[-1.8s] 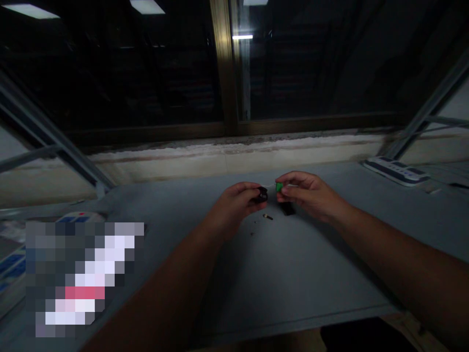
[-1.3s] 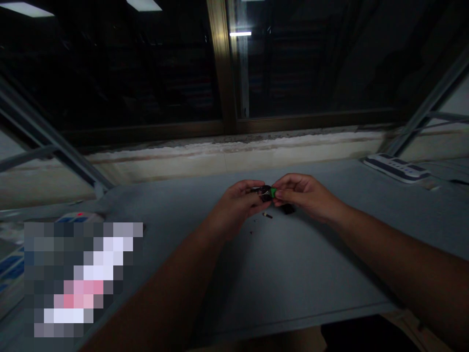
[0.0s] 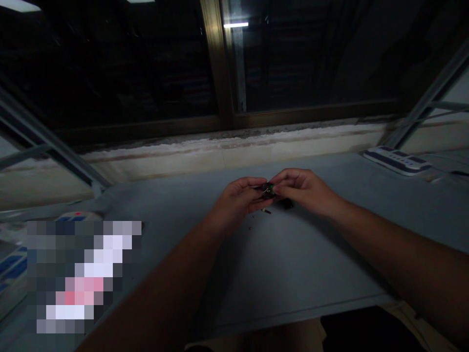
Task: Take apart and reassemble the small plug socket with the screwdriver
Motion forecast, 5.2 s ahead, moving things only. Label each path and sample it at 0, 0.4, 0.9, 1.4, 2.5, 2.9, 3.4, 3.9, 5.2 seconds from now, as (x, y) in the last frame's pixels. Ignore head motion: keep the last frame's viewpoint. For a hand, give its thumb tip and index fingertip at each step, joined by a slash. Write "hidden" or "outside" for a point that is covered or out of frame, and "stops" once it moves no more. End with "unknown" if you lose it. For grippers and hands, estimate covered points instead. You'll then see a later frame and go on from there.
dark plug housing half with contacts: (264, 192) (264, 194) (265, 202) (251, 189) (252, 188) (253, 189) (255, 190) (255, 190) (218, 173)
green switch piece: (270, 189) (268, 190) (257, 184) (247, 178) (242, 185) (244, 188) hidden hidden (209, 175)
metal plug prong: (266, 211) (266, 211) (266, 211) hidden (266, 191) (265, 191) (266, 192) (266, 193) (233, 175)
left hand: (265, 192)/(266, 183) (265, 192)/(265, 183) (271, 197)/(276, 182) (252, 179)/(250, 176) (261, 188)/(256, 180) (262, 190)/(257, 182) (263, 191)/(258, 185) (267, 191)/(258, 186) (234, 175)/(220, 170)
right hand: (271, 190)/(270, 185) (271, 193)/(271, 187) (270, 193)/(270, 192) (267, 213)/(263, 205) (269, 196)/(271, 192) (272, 196)/(269, 195) (276, 197)/(272, 197) (276, 197)/(273, 198) (259, 213)/(250, 207)

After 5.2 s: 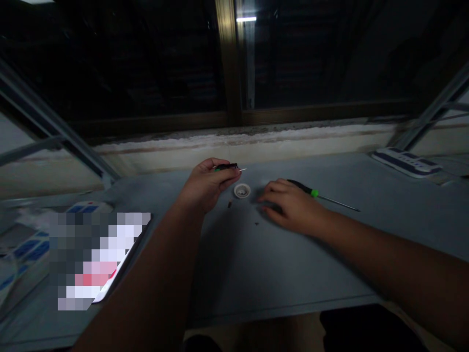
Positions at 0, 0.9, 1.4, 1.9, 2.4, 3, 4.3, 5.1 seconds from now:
dark plug housing half with contacts: (226, 168) (227, 167) (255, 181) (258, 187) (253, 185) stops
green switch piece: (217, 169) (218, 171) (244, 184) (249, 188) (244, 185) stops
metal plug prong: (229, 205) (255, 190) (275, 178) (272, 184) (272, 184) (272, 185) (275, 186) (275, 201)
left hand: (242, 171)/(228, 165) (243, 170)/(230, 161) (271, 188)/(263, 179) (276, 195)/(268, 185) (273, 186)/(264, 182) (270, 184)/(261, 182) (270, 185)/(266, 180) (270, 185)/(262, 181)
right hand: (264, 209)/(256, 203) (241, 246)/(241, 244) (278, 182)/(278, 180) (273, 189)/(274, 186) (275, 187)/(271, 183) (270, 187)/(276, 189) (279, 190)/(281, 184) (286, 200)/(287, 193)

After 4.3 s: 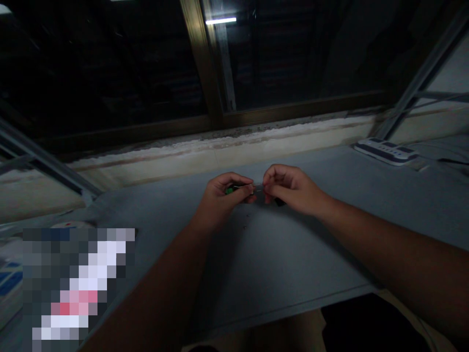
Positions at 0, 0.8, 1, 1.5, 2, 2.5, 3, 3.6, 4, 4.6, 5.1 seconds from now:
dark plug housing cover: (279, 201) (279, 201) (279, 201) (279, 201) (279, 201) (279, 201) (279, 201) (279, 201) (279, 201) (275, 194) (275, 190)
metal plug prong: (259, 189) (262, 203) (263, 206) (264, 214) (265, 205) (257, 190) stops
right hand: (265, 193)/(266, 186) (274, 201)/(275, 194) (280, 204)/(273, 202) (274, 206)/(267, 203) (268, 209)/(256, 212) (259, 193)/(260, 190) (259, 194)/(258, 193) (263, 194)/(264, 191) (269, 183)/(270, 183) (274, 200)/(270, 193) (281, 198)/(272, 191)

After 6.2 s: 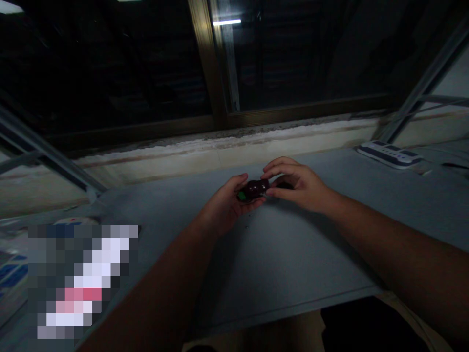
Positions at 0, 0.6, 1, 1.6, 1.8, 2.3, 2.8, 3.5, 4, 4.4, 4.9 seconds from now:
dark plug housing half with contacts: (249, 195) (250, 196) (254, 195) (245, 186) (226, 172) (216, 178) (212, 182) (226, 185) (252, 193) stops
green switch piece: (242, 196) hidden hidden hidden hidden hidden hidden (229, 192) hidden hidden hidden
dark plug housing cover: (254, 189) (251, 192) (256, 192) (246, 183) (228, 170) (217, 175) (213, 180) (227, 183) (254, 193) stops
metal plug prong: (263, 186) (266, 186) (267, 186) (242, 174) (235, 170) (217, 162) (218, 165) (218, 170) (240, 179) hidden hidden
metal plug prong: (263, 193) (267, 192) (267, 192) (244, 177) (237, 173) (222, 163) (222, 166) (222, 171) (240, 184) hidden hidden
small screw: (246, 227) (246, 227) (246, 227) (246, 227) (246, 227) (246, 227) (246, 227) (257, 207) (264, 192) hidden hidden
left hand: (250, 174)/(258, 182) (253, 177)/(259, 184) (263, 189)/(265, 185) (258, 185)/(253, 177) (235, 167)/(231, 162) (214, 171)/(214, 169) (211, 164)/(210, 170) (231, 174)/(228, 173) (258, 187)/(251, 181) (261, 193)/(254, 180) (263, 195)/(259, 182)
right hand: (268, 193)/(264, 181) (262, 197)/(257, 186) (262, 199)/(258, 188) (264, 200)/(266, 180) (269, 192)/(268, 189) (255, 218)/(249, 222) (260, 216)/(251, 210) (263, 221)/(258, 225) (268, 194)/(265, 194) stops

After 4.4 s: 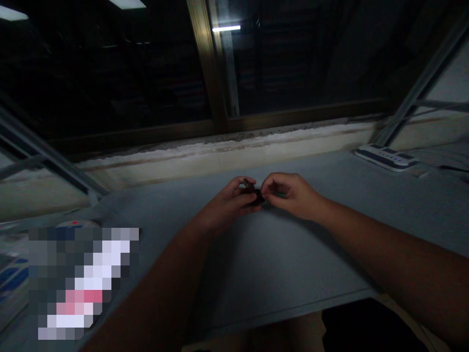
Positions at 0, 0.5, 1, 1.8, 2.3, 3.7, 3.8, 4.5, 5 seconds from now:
dark plug housing half with contacts: (253, 197) (253, 196) (254, 197) (255, 198) (231, 179) (247, 191) stops
dark plug housing cover: (254, 197) (254, 195) (254, 196) (256, 198) (232, 177) (246, 189) stops
white round socket: (232, 198) (232, 198) (232, 198) (232, 198) (232, 198) (257, 176) (257, 176) (255, 181) (257, 183)
left hand: (261, 196)/(254, 183) (262, 198)/(258, 185) (261, 199)/(255, 188) (259, 202)/(254, 189) (228, 177)/(224, 171) (245, 187)/(252, 184) (245, 187)/(252, 184) (245, 186)/(251, 184) (250, 186)/(252, 185)
right hand: (268, 197)/(264, 196) (269, 200)/(263, 197) (269, 199)/(261, 196) (265, 198)/(262, 193) (262, 197)/(254, 189) (263, 179)/(267, 176) (263, 180)/(267, 177) (263, 187)/(266, 183) (261, 190)/(269, 191)

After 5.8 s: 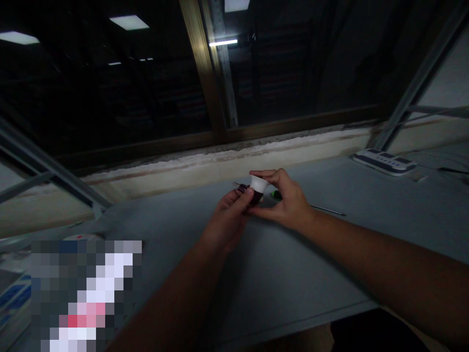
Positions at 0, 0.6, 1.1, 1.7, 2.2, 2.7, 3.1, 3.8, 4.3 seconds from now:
dark plug housing half with contacts: (251, 196) (249, 203) (235, 208) (227, 209) (228, 208) (222, 205) stops
dark plug housing cover: (253, 197) (250, 204) (235, 210) (226, 207) (226, 205) (221, 206) stops
metal plug prong: (237, 183) (234, 192) (222, 192) (221, 197) (221, 196) (213, 192) (211, 190) (213, 191) hidden
metal plug prong: (237, 188) (227, 192) (219, 196) (217, 200) (220, 200) (210, 196) (208, 194) (210, 195) hidden
white round socket: (258, 184) (254, 192) (241, 200) (236, 218) (233, 217) (231, 207) (229, 204) stops
green and black screwdriver: (304, 203) (304, 203) (304, 203) (298, 200) (295, 194) (272, 177) (268, 182) (262, 186) (260, 189)
left hand: (254, 189)/(257, 192) (248, 182)/(261, 187) (246, 196)/(245, 191) (234, 226)/(241, 211) (235, 210)/(239, 209) (232, 192)/(235, 199) (231, 192)/(234, 195) (232, 192)/(233, 195) (228, 192)/(229, 194)
right hand: (251, 211)/(260, 184) (246, 218)/(253, 192) (243, 228)/(247, 210) (287, 204)/(277, 196) (279, 188)/(271, 175) (282, 167)/(288, 161) (277, 175)/(284, 170) (272, 184)/(275, 179) (274, 189)/(268, 183)

